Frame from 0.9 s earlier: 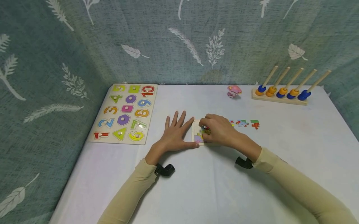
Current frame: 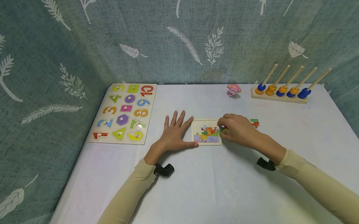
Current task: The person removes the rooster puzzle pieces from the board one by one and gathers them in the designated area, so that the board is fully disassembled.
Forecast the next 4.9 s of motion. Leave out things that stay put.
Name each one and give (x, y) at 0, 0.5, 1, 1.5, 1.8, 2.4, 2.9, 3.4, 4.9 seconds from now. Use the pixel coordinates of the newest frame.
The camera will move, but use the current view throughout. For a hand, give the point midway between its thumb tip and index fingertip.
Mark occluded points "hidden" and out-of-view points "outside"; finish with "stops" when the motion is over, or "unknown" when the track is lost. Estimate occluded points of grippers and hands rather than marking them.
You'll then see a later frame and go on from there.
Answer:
green and yellow edge puzzle piece: (224, 129) (232, 131) (232, 133) (232, 134) (231, 134) hidden hidden hidden hidden
right hand: (215, 131) (222, 132) (223, 133) (223, 136) (223, 135) (219, 132) (206, 131) (200, 132) (199, 133)

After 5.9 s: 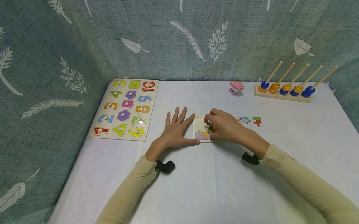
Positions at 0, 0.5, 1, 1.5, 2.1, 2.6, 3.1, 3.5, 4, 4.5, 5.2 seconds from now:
multicolored rooster body puzzle piece: (211, 127) (218, 128) (226, 129) (233, 130) (241, 131) (246, 132) (246, 131) (246, 131) (246, 131) hidden hidden
right hand: (202, 129) (210, 131) (217, 131) (224, 132) (234, 132) (238, 133) (238, 134) (237, 134) (238, 133) (231, 129) (218, 128)

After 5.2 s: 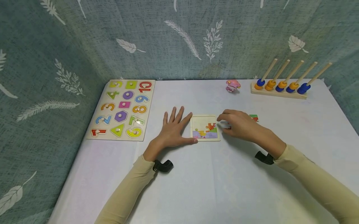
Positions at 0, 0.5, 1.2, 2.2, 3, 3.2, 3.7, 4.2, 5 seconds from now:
orange and green puzzle piece: (211, 127) (211, 127) (211, 126) (211, 126) (211, 126) (215, 125) (228, 126) (237, 126) (251, 127)
right hand: (215, 126) (208, 127) (204, 130) (204, 131) (205, 130) (207, 129) (219, 130) (228, 129) (242, 130)

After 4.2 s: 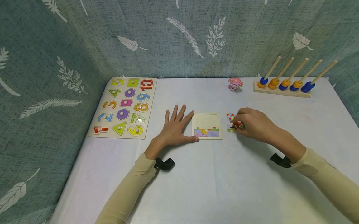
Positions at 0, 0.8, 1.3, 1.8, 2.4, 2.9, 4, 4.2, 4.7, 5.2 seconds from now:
orange and green puzzle piece: (240, 124) (253, 126) (260, 126) (261, 129) (260, 129) hidden (258, 129) stops
right hand: (230, 128) (244, 129) (250, 129) (250, 132) (249, 131) (240, 130) (201, 130) (196, 130) (190, 133) (190, 133)

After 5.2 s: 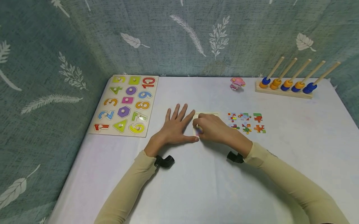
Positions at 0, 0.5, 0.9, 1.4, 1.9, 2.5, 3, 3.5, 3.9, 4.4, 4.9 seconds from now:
purple corner puzzle piece: (199, 131) (199, 131) (200, 132) (202, 130) (215, 128) (228, 130) (236, 132) (237, 137) (236, 141) (235, 141) hidden
right hand: (191, 132) (192, 132) (193, 133) (193, 131) (206, 131) (218, 131) (227, 134) (228, 139) (227, 141) (226, 143) (224, 137)

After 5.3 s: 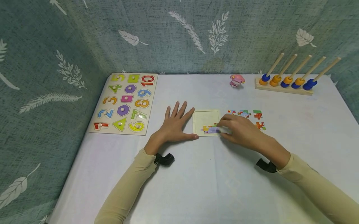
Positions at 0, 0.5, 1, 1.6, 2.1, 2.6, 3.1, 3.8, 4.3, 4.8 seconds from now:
yellow and purple puzzle piece: (206, 129) (206, 129) (206, 129) (206, 129) (206, 129) (206, 129) (208, 127) (218, 121) (227, 121) (237, 124)
right hand: (214, 132) (206, 130) (201, 132) (199, 132) (199, 132) (199, 132) (200, 130) (209, 125) (218, 125) (227, 127)

